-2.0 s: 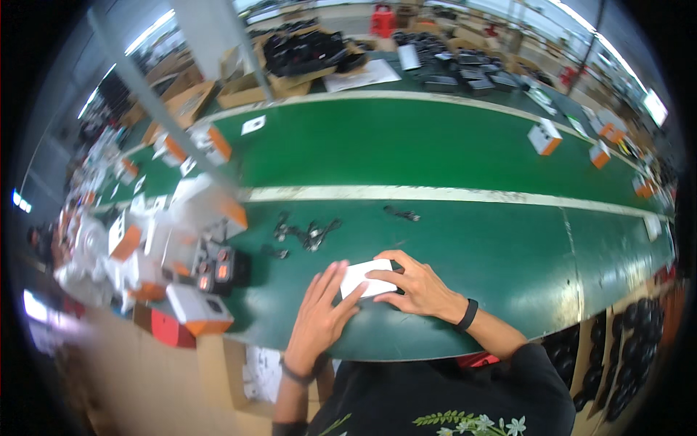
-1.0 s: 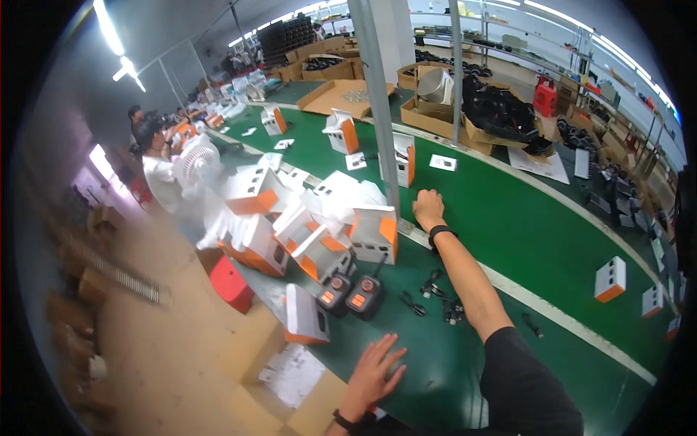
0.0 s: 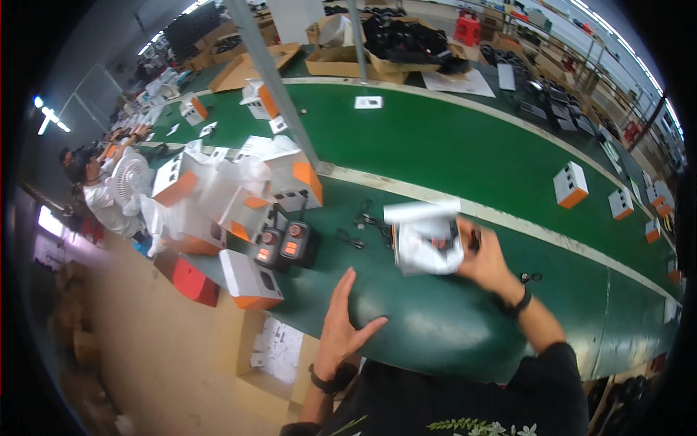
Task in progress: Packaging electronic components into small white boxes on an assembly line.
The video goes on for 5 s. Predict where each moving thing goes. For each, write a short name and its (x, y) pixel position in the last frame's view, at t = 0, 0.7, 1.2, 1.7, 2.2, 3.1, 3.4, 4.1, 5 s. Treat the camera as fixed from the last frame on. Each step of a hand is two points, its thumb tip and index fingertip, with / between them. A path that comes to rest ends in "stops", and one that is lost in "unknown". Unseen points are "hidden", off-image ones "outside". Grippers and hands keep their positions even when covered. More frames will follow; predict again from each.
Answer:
white and orange product box: (427, 240) (467, 321) (463, 322) (472, 312) (463, 315) (449, 305) (447, 300) (521, 219) (582, 190)
small white instruction leaflet: (368, 102) (368, 102) (368, 102) (368, 102) (368, 102) (368, 102) (368, 102) (368, 102) (443, 122)
coiled black USB cable: (475, 240) (492, 363) (448, 310) (434, 297) hidden hidden hidden hidden hidden
left hand: (386, 317)/(362, 275) (461, 379)/(466, 356) (419, 319)/(432, 310) (424, 314)/(433, 291) (433, 328)/(450, 316) (425, 322)/(437, 308) (424, 315)/(423, 298) (404, 328)/(405, 304) (377, 312)/(377, 296)
right hand: (442, 264)/(446, 216) (482, 370)/(457, 330) (446, 338)/(470, 293) (458, 327)/(452, 308) (458, 328)/(458, 315) (449, 325)/(450, 310) (453, 321)/(441, 304) (532, 229)/(530, 210) (447, 130)/(454, 111)

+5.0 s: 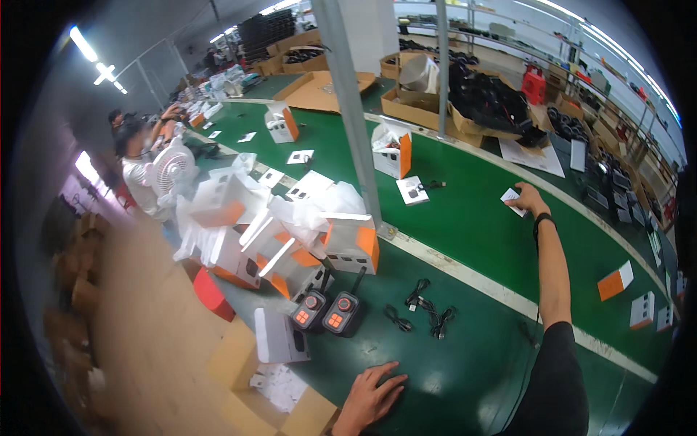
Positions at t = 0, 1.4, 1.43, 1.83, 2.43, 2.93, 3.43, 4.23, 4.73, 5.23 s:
white and orange product box: (392, 150) (392, 150) (392, 150) (392, 150) (392, 150) (392, 150) (392, 150) (473, 181) outside outside
small white instruction leaflet: (513, 202) (454, 203) (449, 199) (431, 201) (429, 203) (363, 431) (256, 388) hidden hidden hidden
small white instruction leaflet: (412, 191) (412, 191) (412, 191) (434, 207) (435, 223) (362, 432) (256, 388) hidden hidden hidden
coiled black USB cable: (433, 185) (433, 185) (433, 185) (433, 185) (433, 185) (433, 185) (488, 218) hidden hidden (486, 420)
left hand: (402, 390)/(407, 376) (397, 390)/(400, 379) (398, 389)/(402, 377) (398, 382)/(403, 371) (399, 381)/(401, 369) (359, 417)/(350, 415) (262, 388)/(260, 388) (366, 376)/(360, 364) (441, 418)/(424, 364) (439, 400)/(432, 378)
right hand: (510, 205)/(519, 185) (449, 207)/(464, 198) (444, 204)/(457, 194) (441, 205)/(448, 187) (440, 220)/(448, 206) (390, 425)/(392, 401) (493, 213)/(502, 221) (456, 191)/(468, 173) (450, 407)/(454, 382) (496, 400)/(500, 382)

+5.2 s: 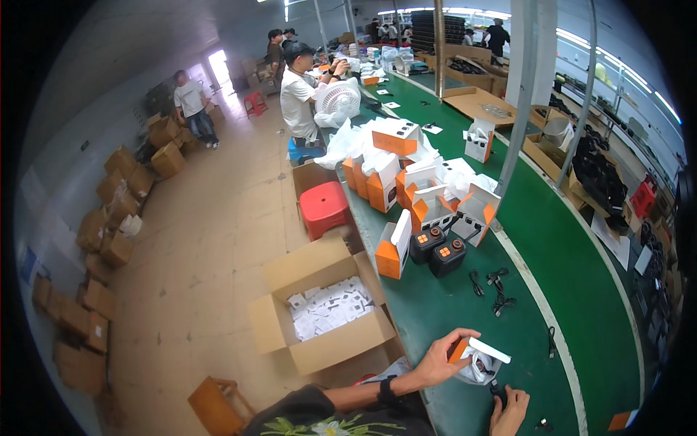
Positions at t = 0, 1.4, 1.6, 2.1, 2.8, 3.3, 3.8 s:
white and orange product box: (477, 361) (487, 356) (483, 363) (479, 358) (611, 332) (628, 367) (628, 367)
small white instruction leaflet: (493, 145) (493, 145) (493, 145) (493, 145) (493, 145) (520, 198) (524, 224)
coiled black USB cable: (498, 392) (480, 362) hidden hidden hidden hidden hidden
left hand: (472, 360)/(479, 335) (479, 354)/(489, 344) (466, 378)/(486, 366) (454, 376)/(473, 372) (454, 351)/(472, 329) (452, 343)/(463, 327) (455, 344)/(463, 333)
right hand: (500, 399)/(512, 384) (470, 383)/(481, 370) (468, 383)/(481, 372) (464, 391)/(481, 370) (599, 347)/(616, 340) (521, 221)/(526, 213) (526, 245)/(539, 235)

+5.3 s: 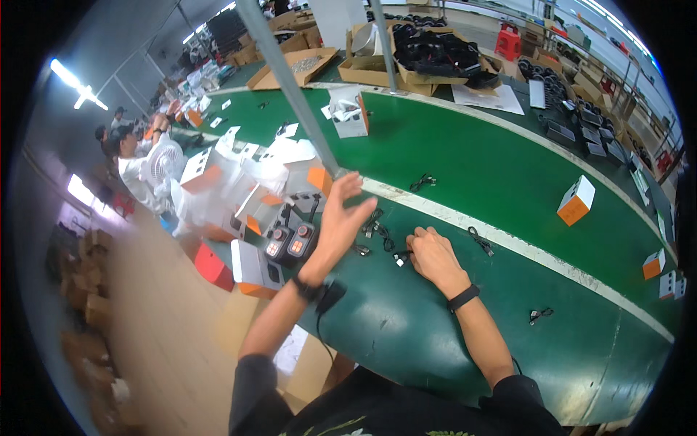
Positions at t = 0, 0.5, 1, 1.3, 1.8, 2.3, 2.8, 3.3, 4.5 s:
white and orange product box: (348, 112) (367, 109) (405, 131) (419, 284) (404, 313) (402, 297) (411, 315) (413, 313) (594, 209)
coiled black USB cable: (403, 257) (505, 216) (516, 211) (462, 297) (407, 315) (420, 293) hidden hidden hidden
left hand: (376, 202)/(358, 175) (392, 126)/(347, 109) (418, 149)/(370, 110) (430, 308)/(390, 257) (415, 311)/(380, 263) (402, 300)/(393, 265) (409, 323)/(413, 301) (402, 324)/(412, 310) (403, 200)/(406, 176)
right hand: (419, 254)/(417, 250) (505, 229)/(515, 217) (520, 221)/(523, 203) (467, 304)/(467, 283) (434, 329)/(423, 318) (429, 313)/(421, 292) (421, 332)/(423, 315) (427, 324)/(430, 307) (520, 231)/(520, 203)

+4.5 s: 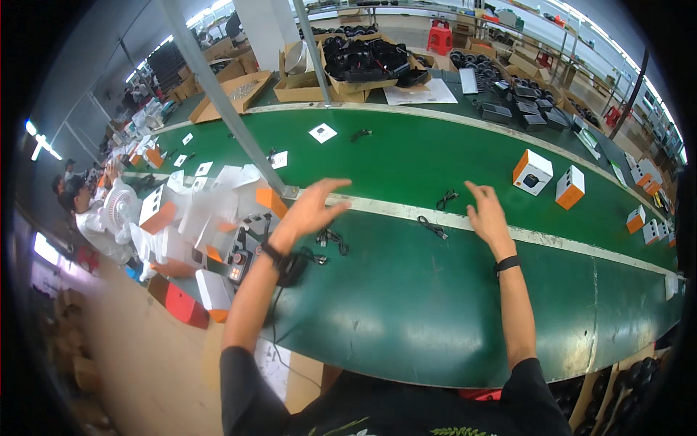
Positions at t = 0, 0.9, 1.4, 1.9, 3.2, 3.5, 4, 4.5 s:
small white instruction leaflet: (322, 133) (337, 155) (362, 164) (366, 177) hidden hidden hidden hidden
small white instruction leaflet: (279, 159) (279, 159) (325, 167) (369, 177) hidden hidden hidden hidden
coiled black USB cable: (446, 199) (456, 183) hidden hidden hidden hidden hidden hidden
left hand: (351, 205)/(350, 182) (348, 162)/(328, 152) (371, 177)/(350, 159) (372, 187)/(355, 163) (212, 365)/(209, 356) (248, 358)/(257, 344) (471, 256)/(486, 250) (469, 296)/(484, 288)
right hand: (475, 210)/(469, 184) (467, 218)/(468, 205) (461, 216)/(464, 202) (458, 212)/(461, 198) (459, 227)/(456, 212) (436, 231)/(439, 212) (428, 235)/(439, 215) (428, 231)/(439, 212)

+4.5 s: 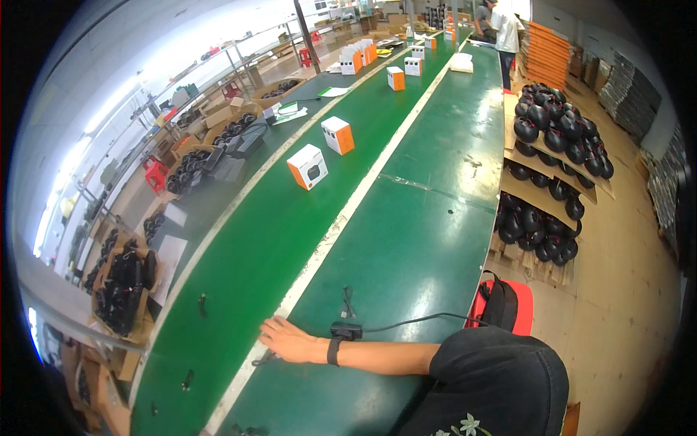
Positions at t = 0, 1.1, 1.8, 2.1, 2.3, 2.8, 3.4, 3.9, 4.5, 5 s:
coiled black USB cable: hidden hidden hidden (276, 332) (270, 357) (281, 348) hidden hidden hidden hidden
coiled black USB cable: (264, 359) (264, 359) (264, 359) (264, 359) (264, 359) (268, 349) (274, 337) (241, 363) (267, 402) (315, 359)
coiled black USB cable: (203, 305) (203, 305) (203, 305) (203, 305) (203, 305) (203, 305) (203, 305) (203, 305) (290, 249) (337, 302)
coiled black USB cable: (249, 435) (249, 435) (249, 435) (249, 435) (249, 435) (249, 435) (249, 435) (249, 435) outside (295, 368)
left hand: outside outside (265, 427)/(255, 426) (263, 363)/(258, 366) (278, 362)/(275, 365) (280, 349)/(281, 355) (251, 341)/(237, 336) (249, 376)/(240, 370) (278, 402)/(260, 397) (339, 383)/(283, 372)
right hand: (280, 352)/(265, 336) (280, 352)/(266, 338) (278, 354)/(266, 350) (275, 337)/(277, 328) (271, 354)/(270, 342) (286, 347)/(280, 341) (285, 334)/(280, 328) (255, 240)/(239, 245) (305, 243)/(308, 233) (339, 268)/(337, 256)

